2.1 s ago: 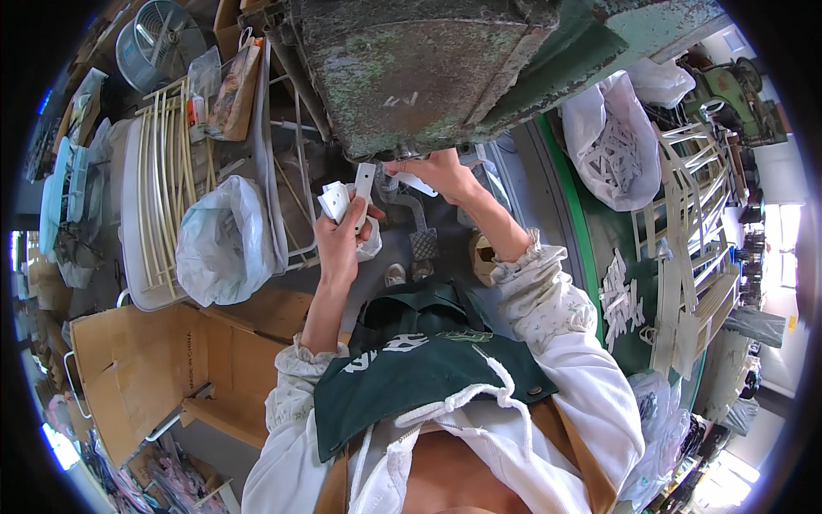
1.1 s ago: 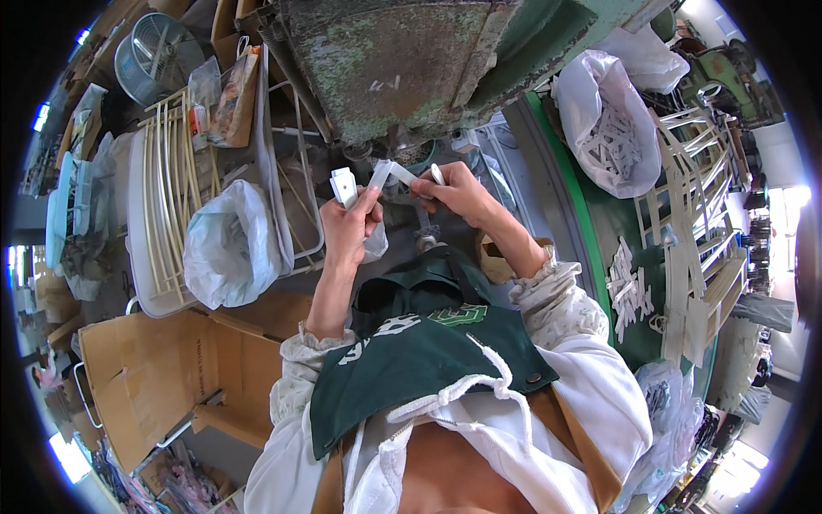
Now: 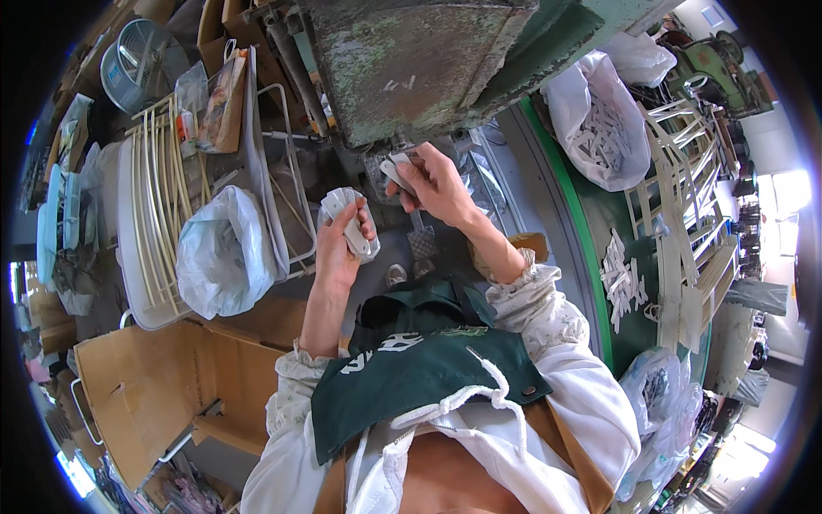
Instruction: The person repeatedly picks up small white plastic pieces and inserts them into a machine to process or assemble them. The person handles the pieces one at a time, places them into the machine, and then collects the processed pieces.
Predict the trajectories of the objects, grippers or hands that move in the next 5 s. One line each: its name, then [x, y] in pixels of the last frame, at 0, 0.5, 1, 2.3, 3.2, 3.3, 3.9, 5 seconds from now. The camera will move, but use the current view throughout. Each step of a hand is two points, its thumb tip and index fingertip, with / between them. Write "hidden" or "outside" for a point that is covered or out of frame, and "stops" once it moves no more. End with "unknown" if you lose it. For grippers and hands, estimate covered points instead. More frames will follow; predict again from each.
stack of white plastic strips: [344, 213] [355, 217] [344, 224] [354, 216] [337, 179] [341, 178] [339, 185] [361, 205]
white plastic strip: hidden hidden [365, 224] [365, 205] [370, 174] [373, 172] [371, 182] hidden
left hand: [352, 204]/[364, 202] [359, 197]/[371, 193] [357, 219]/[368, 209] [355, 206]/[363, 187] [360, 176]/[367, 185] [365, 175]/[370, 184] [363, 180]/[367, 189] [356, 195]/[365, 194]
right hand: [404, 168]/[405, 169] [410, 163]/[405, 159] [384, 146]/[381, 131] [392, 230]/[390, 209] [400, 189]/[402, 201] [400, 186]/[402, 197] [408, 185]/[403, 201] [399, 172]/[394, 181]

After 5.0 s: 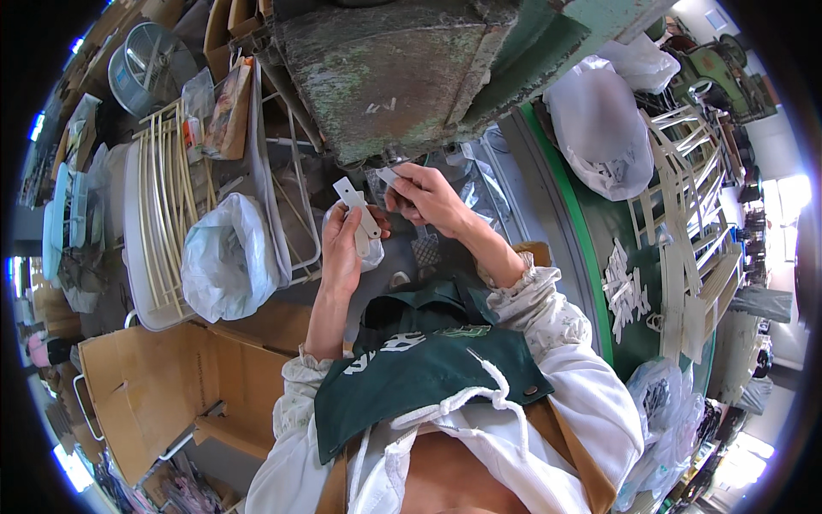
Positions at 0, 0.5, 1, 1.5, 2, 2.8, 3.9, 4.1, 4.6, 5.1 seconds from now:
stack of white plastic strips: [360, 216] [344, 229] [342, 212] [334, 210] [331, 199] [340, 201] [370, 262] [400, 256] [444, 252] [442, 259]
white plastic strip: [353, 203] [356, 214] [361, 199] [357, 195] [354, 191] [374, 186] hidden hidden hidden hidden
bunch of white plastic strips: hidden hidden hidden hidden hidden hidden [616, 251] [616, 251] [639, 240] [628, 226]
left hand: [355, 206]/[364, 204] [352, 225]/[354, 209] [361, 205]/[364, 205] [353, 201]/[356, 199] [353, 190]/[355, 187] [367, 196]/[368, 201] [381, 242]/[388, 247] [415, 238]/[419, 245] [459, 237]/[461, 244] [456, 249]/[458, 255]
right hand: [397, 183]/[392, 192] [390, 167]/[382, 146] [404, 159]/[400, 149] [386, 167]/[386, 168] [387, 169]/[387, 173] [403, 201]/[403, 217] [598, 261]/[617, 236] [602, 271]/[621, 249] [633, 242]/[633, 243] [619, 218]/[624, 223]

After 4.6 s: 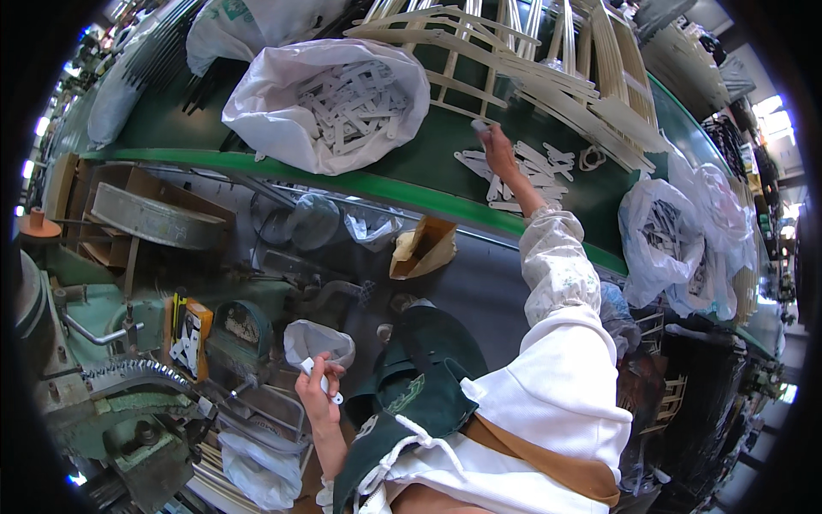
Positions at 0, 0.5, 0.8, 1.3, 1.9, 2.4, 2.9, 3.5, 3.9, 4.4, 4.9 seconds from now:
stack of white plastic strips: [320, 380] [324, 385] [325, 389] [325, 390] [295, 380] [254, 414] [245, 406] [278, 411] hidden hidden hidden
bunch of white plastic strips: [482, 130] [455, 135] [460, 133] [421, 147] [295, 339] [264, 298] [258, 309] [250, 325] [249, 341] [249, 361] [250, 381]
white plastic strip: hidden hidden hidden hidden [303, 339] [255, 393] [252, 386] [257, 381] stops
white plastic strip: hidden hidden hidden hidden hidden hidden hidden hidden [260, 421] [233, 412] [241, 398]
left hand: [317, 360]/[327, 356] [325, 368]/[334, 365] [324, 372]/[332, 368] [326, 373]/[333, 367] [296, 365]/[301, 358] [247, 396]/[256, 395] [243, 388]/[250, 392] [283, 414]/[272, 399] [262, 424]/[254, 414] [230, 406]/[235, 396] [249, 408]/[261, 409]
right hand: [484, 133]/[485, 133] [444, 134]/[456, 130] [453, 127]/[454, 129] [421, 149]/[427, 143] [301, 340]/[312, 343] [250, 317]/[238, 312] [251, 322]/[246, 318] [239, 347]/[243, 346] [235, 384]/[243, 374] [231, 375]/[239, 370] [263, 386]/[269, 382]

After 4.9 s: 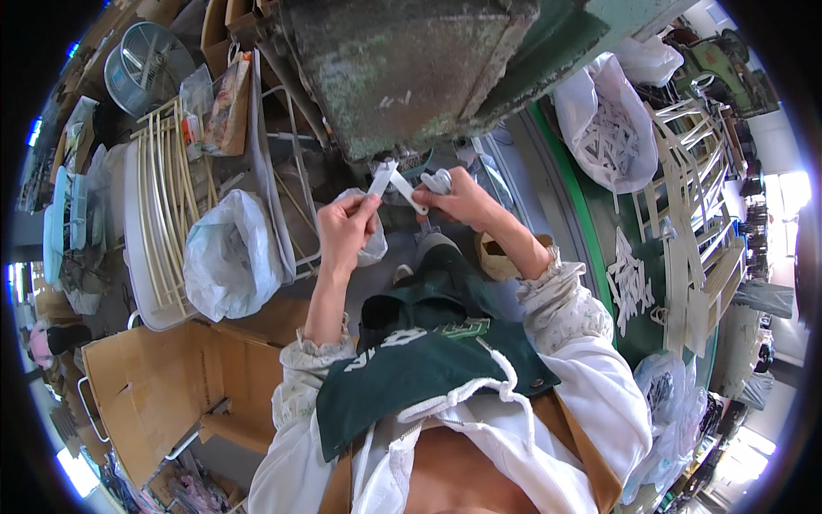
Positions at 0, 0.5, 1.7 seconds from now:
white plastic strip: [380, 181] [376, 185] [396, 175]
left hand: [376, 196]/[381, 210] [374, 192]/[378, 201] [398, 179]/[406, 187]
right hand: [417, 197]/[417, 202] [419, 192]/[423, 201] [411, 177]/[413, 175]

